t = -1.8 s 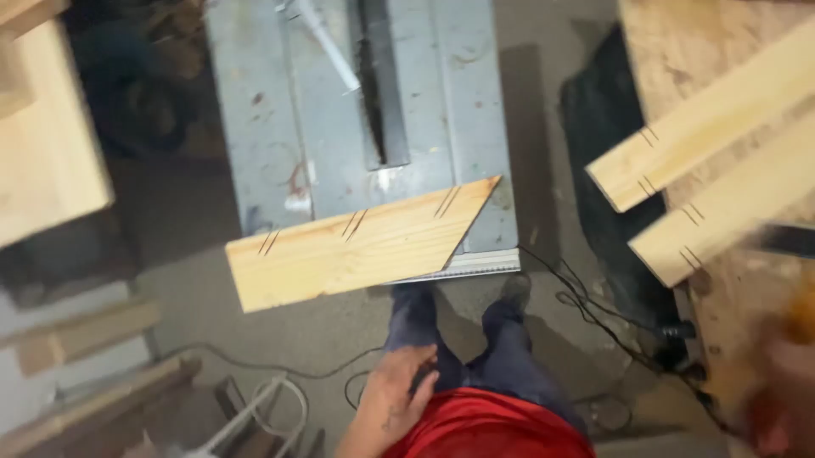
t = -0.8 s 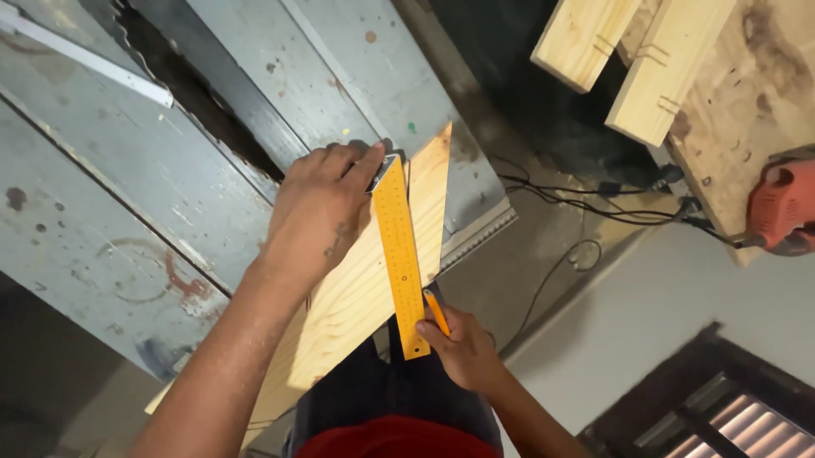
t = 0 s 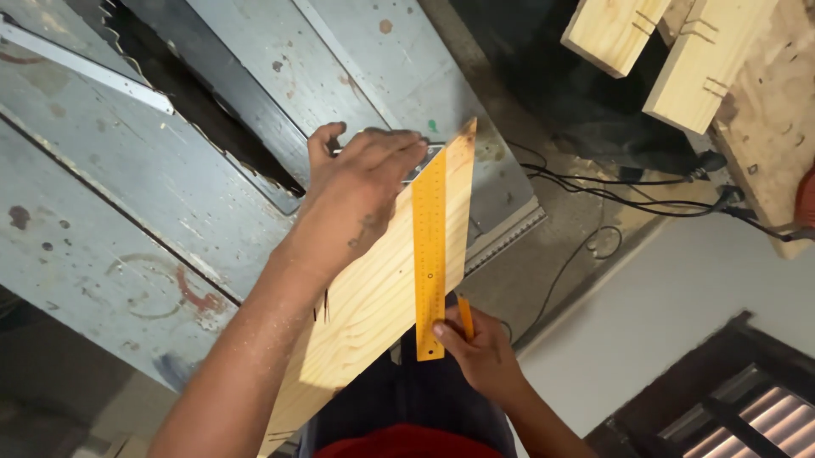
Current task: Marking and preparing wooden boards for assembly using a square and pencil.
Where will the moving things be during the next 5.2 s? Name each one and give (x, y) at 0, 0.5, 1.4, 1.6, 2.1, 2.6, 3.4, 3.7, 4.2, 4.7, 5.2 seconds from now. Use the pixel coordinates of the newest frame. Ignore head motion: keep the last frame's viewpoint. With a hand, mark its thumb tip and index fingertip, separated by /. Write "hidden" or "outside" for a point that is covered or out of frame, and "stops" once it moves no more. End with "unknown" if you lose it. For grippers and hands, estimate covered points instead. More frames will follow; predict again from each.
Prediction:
yellow try square with black handle: (429, 242) (436, 233) (436, 225) (436, 225) (436, 229) (436, 226) (438, 227) (443, 225) (445, 243) (445, 246) (441, 230)
orange carpenter pencil: (466, 317) (471, 293) (478, 233) (489, 237) (492, 233) (497, 231) (500, 220) (503, 218) (509, 206) (500, 217) (502, 217)
left hand: (396, 177)/(430, 149) (416, 167)/(432, 147) (408, 164)/(435, 161) (398, 172)/(434, 156) (406, 165)/(434, 159) (423, 166)/(436, 160) (417, 165)/(440, 153) (430, 162)/(441, 151) (425, 160)/(435, 167) (430, 171)/(417, 165) (422, 163)/(446, 155)
right hand: (435, 327)/(459, 345) (434, 302)/(459, 321) (445, 221)/(456, 195) (451, 215)/(458, 190) (445, 216)/(462, 182) (454, 209)/(463, 183) (453, 210)/(463, 184) (454, 208)/(468, 181) (458, 200)/(473, 174) (456, 213)/(469, 185) (458, 205)/(467, 184)

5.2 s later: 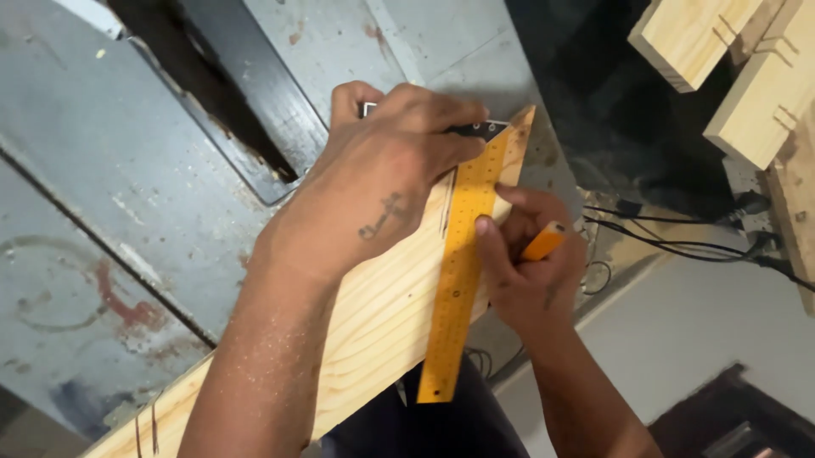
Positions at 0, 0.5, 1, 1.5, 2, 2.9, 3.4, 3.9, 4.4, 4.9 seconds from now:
yellow try square with black handle: (462, 251) (458, 253) (459, 250) (459, 243) (461, 211) (473, 212) stops
orange carpenter pencil: (544, 242) (546, 246) (552, 240) (565, 351) (477, 345) (468, 356) (452, 360) (406, 366) (413, 361) (420, 367)
left hand: (452, 158)/(484, 151) (433, 162)/(470, 162) (467, 162)/(464, 168) (471, 164)/(478, 157) (436, 163)/(461, 152) (463, 178)/(475, 149) (461, 171)/(474, 159) (467, 167)/(476, 155) stops
right hand: (485, 220)/(500, 195) (484, 219)/(496, 199) (485, 227)/(500, 200) (533, 332)/(530, 321) (448, 312)/(480, 331) (437, 297)/(455, 314) (423, 301)/(449, 312) (379, 304)/(393, 322) (384, 308)/(412, 319) (392, 302)/(414, 319)

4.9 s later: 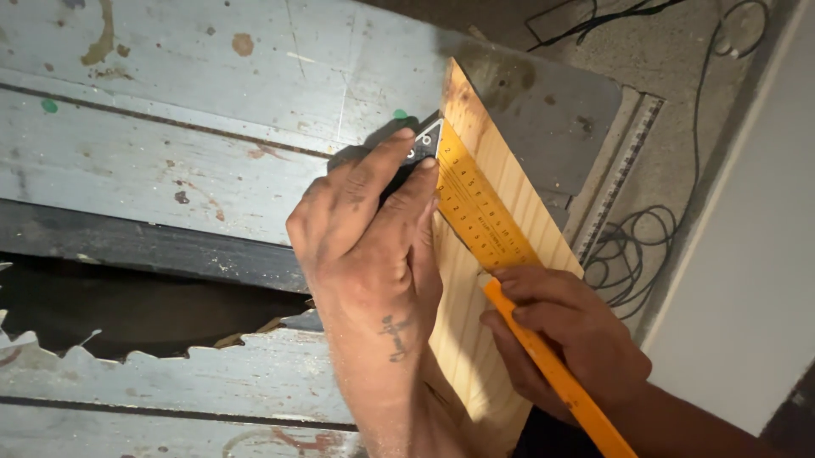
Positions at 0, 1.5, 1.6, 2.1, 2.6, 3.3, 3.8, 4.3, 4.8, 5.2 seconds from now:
orange carpenter pencil: (555, 369) (519, 365) (518, 366) (518, 364) (515, 366) (513, 365) (517, 365) (514, 364) stops
left hand: (432, 185)/(439, 171) (419, 186)/(436, 162) (413, 187)/(437, 165) (405, 193)/(434, 163) (415, 184)/(435, 164) stops
right hand: (487, 320)/(518, 325) (485, 338)/(490, 324) (484, 339)/(487, 326) (485, 336)/(489, 320) (481, 336)/(487, 321) (487, 333)/(487, 317) (488, 330)/(491, 308) (487, 330)/(488, 312) stops

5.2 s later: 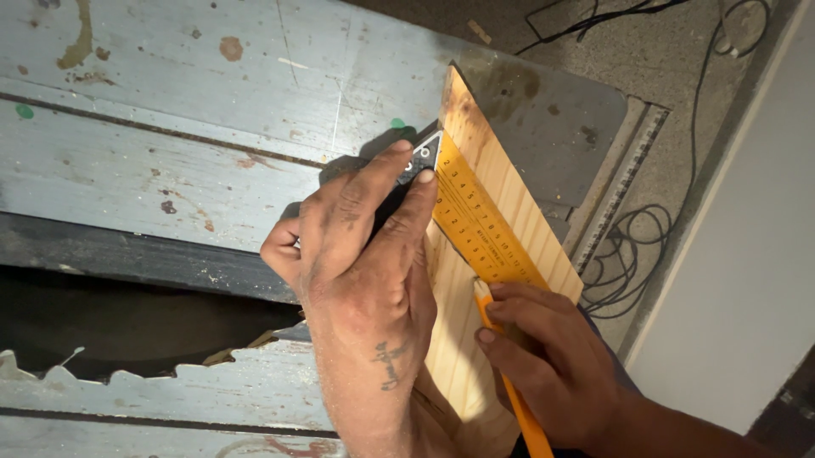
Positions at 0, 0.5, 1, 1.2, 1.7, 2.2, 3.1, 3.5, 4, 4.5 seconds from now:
yellow try square with black handle: (481, 229) (480, 226) (478, 228) (476, 229) (460, 234) (483, 241) (448, 167) (451, 161) (450, 161) (468, 135)
orange carpenter pencil: (511, 379) (512, 376) (514, 375) (520, 376) (515, 375) (583, 418) (569, 367) (567, 363) (565, 359) (612, 383)
left hand: (417, 199)/(436, 182) (415, 196)/(435, 180) (429, 191)/(436, 179) (428, 196)/(440, 181) (406, 203)/(425, 186) (444, 202)/(433, 178) (343, 188)/(326, 175) (352, 178)/(319, 173) (356, 178)/(316, 179) (335, 186)/(313, 184)
right hand: (483, 339)/(490, 332) (488, 339)/(493, 322) (486, 336)/(496, 330) (504, 337)/(497, 315) (490, 318)/(500, 330) (532, 375)/(557, 380) (498, 314)/(521, 320) (500, 310)/(526, 318) (507, 304)/(526, 312) (523, 315)/(542, 326)

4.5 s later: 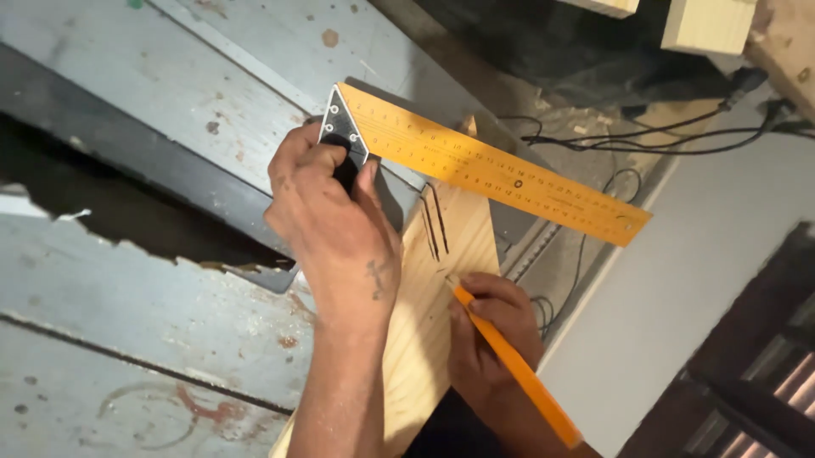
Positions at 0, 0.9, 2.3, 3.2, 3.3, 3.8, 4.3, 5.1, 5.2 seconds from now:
yellow try square with black handle: (467, 163) (407, 357) (370, 436) (381, 423) (381, 420) (383, 424) (384, 424) (386, 416) (387, 416)
orange carpenter pencil: (514, 363) outside outside outside outside outside outside outside outside
left hand: (360, 164)/(342, 157) (338, 310)/(322, 284) (324, 389)/(333, 369) (332, 365)/(369, 364) (329, 359)/(368, 363) (333, 370)/(371, 366) (335, 371)/(370, 367) (326, 363)/(372, 360) (327, 365)/(371, 359)
right hand: (462, 306)/(476, 313) outside outside outside outside (349, 452)/outside (353, 454)/outside (350, 447)/(359, 457) (350, 449)/outside

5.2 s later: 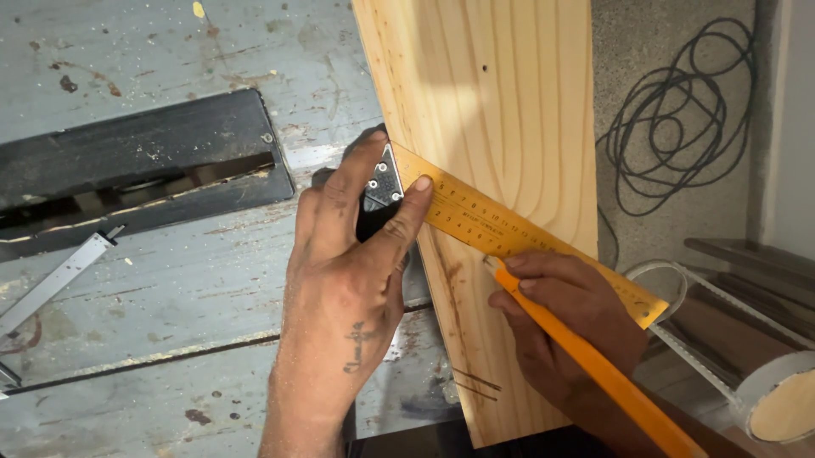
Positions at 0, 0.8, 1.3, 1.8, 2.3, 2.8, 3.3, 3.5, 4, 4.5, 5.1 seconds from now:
yellow try square with black handle: (503, 226) (500, 220) (503, 214) (501, 216) (503, 215) (506, 187) (499, 186) (498, 186) (502, 188) (507, 343) (518, 418)
orange carpenter pencil: (595, 359) (602, 357) (599, 353) (599, 351) (606, 343) (635, 320) (619, 330) (619, 328) (666, 317) outside outside
left hand: (393, 224)/(425, 177) (383, 226)/(416, 166) (374, 235)/(419, 163) (371, 241)/(418, 164) (379, 227)/(420, 163) (386, 219)/(408, 149) (375, 218)/(404, 149) (375, 225)/(404, 149) (375, 224)/(407, 150) (428, 327)/(404, 292) (448, 392)/(445, 367)
right hand: (501, 294)/(524, 295) (520, 289)/(537, 297) (504, 286)/(528, 285) (507, 282)/(521, 288) (512, 270)/(529, 283) (523, 266)/(550, 269) (517, 272)/(543, 271) (517, 272)/(543, 275) (542, 273)/(567, 272) outside/(542, 439) outside

